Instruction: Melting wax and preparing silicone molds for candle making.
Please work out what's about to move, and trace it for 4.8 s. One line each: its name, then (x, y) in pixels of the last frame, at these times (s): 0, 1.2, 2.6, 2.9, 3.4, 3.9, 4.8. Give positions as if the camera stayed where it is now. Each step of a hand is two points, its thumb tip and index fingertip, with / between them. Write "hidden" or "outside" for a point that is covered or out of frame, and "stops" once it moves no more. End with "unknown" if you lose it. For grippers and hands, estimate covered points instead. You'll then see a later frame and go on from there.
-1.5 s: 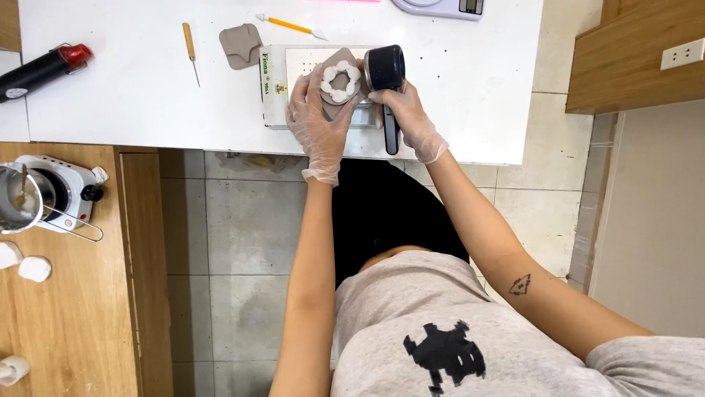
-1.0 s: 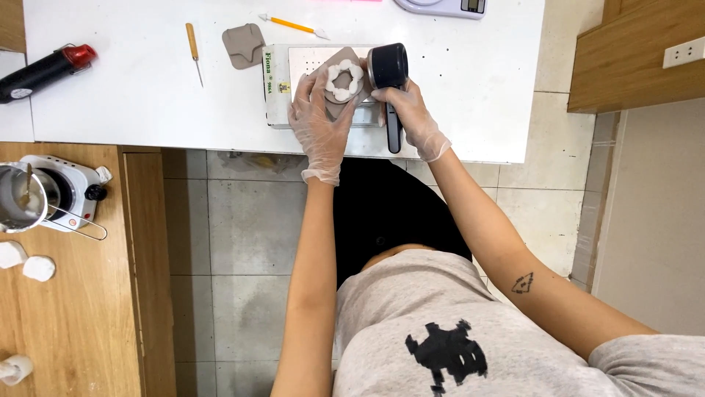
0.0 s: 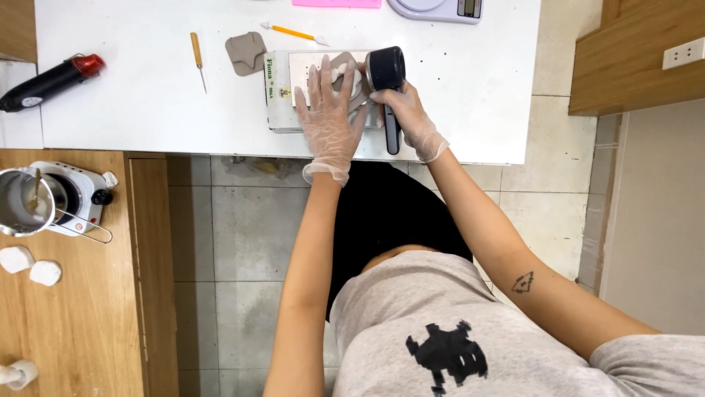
black handheld fan: (388, 85) (392, 82) (396, 86) (396, 85) (402, 93) (401, 102) (399, 99)
left hand: (369, 112)/(352, 63) (375, 140)/(356, 102) (354, 128)/(331, 81) (353, 123)/(332, 75) (353, 125)/(311, 83) (362, 118)/(312, 76) (365, 112)/(342, 69)
right hand: (375, 94)/(369, 83) (379, 91)/(374, 84) (385, 94)/(376, 81) (384, 93)/(377, 83) (388, 102)/(385, 91) (386, 112)/(387, 102) (384, 109)/(385, 102)

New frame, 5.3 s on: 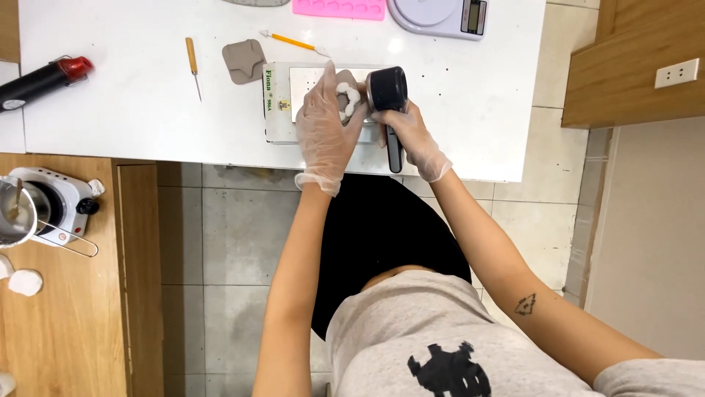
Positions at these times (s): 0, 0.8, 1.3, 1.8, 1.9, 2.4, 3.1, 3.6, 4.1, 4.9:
left hand: (366, 108)/(327, 64) (355, 103)/(335, 60) (353, 104)/(338, 55) (354, 104)/(336, 58) (355, 105)/(333, 58) (355, 104)/(328, 62) (358, 111)/(326, 62) (352, 121)/(315, 72) (348, 117)/(329, 82) (356, 126)/(309, 78)

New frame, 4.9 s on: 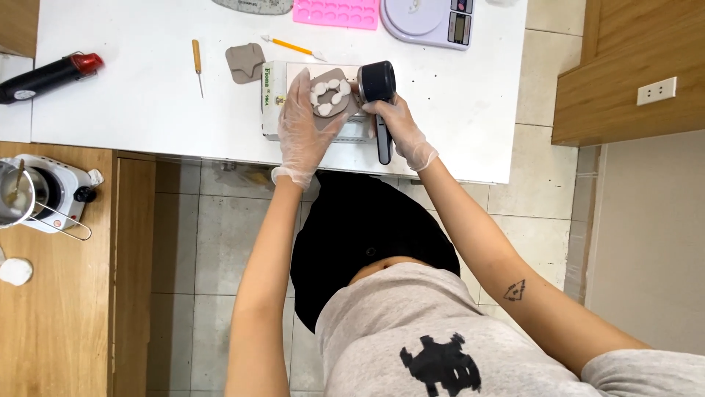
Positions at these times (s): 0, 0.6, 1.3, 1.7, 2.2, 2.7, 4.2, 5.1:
black handheld fan: (379, 97) (428, 117) (433, 124) (434, 124) (436, 126) (438, 117) stops
bunch of white wax petals: (329, 96) (332, 95) (332, 95) (332, 95) (332, 95) (332, 95) hidden (277, 92)
left hand: (345, 118)/(303, 70) (326, 147)/(288, 116) (321, 168)/(288, 141) (329, 166)/(295, 140) (330, 166)/(298, 138) (331, 161)/(296, 133) (320, 81)/(321, 60) (265, 79)/(269, 67)
right hand: (369, 106)/(358, 91) (417, 118)/(402, 119) (419, 140)/(404, 124) (422, 141)/(405, 127) (422, 140)/(412, 130) (425, 128)/(426, 128) (447, 126)/(469, 118) (309, 93)/(313, 76)

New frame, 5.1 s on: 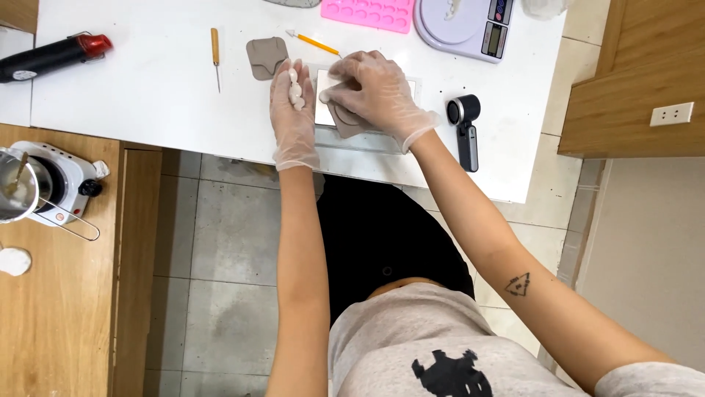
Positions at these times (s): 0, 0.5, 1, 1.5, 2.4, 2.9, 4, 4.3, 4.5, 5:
square gray silicone mold with oval cavity: (352, 112) (344, 113) (352, 98) stops
bunch of white wax petals: (295, 89) (282, 102) (302, 113) (327, 116) (349, 129) (338, 123) (350, 132) (353, 131) (351, 134) (359, 134)
single white wax petal: (324, 97) (336, 79) (348, 62) (377, 48) (394, 93) (370, 105) (361, 123) (363, 123) (368, 122) (378, 115)
left hand: (283, 74)/(287, 61) (259, 87)/(279, 67) (272, 89)/(311, 63) (292, 88)/(336, 62) (341, 108)/(346, 86) (312, 101)/(334, 89) (345, 111)/(357, 116) (338, 109)/(347, 109) (337, 110)/(349, 110) (345, 116)/(358, 115)
right hand: (333, 95)/(337, 76) (325, 91)/(323, 79) (337, 71)/(334, 58) (377, 44)/(374, 29) (402, 86)/(393, 79) (373, 105)/(368, 115) (364, 123)/(365, 126) (368, 119)/(365, 124) (372, 116)/(369, 120) (388, 106)/(384, 112)

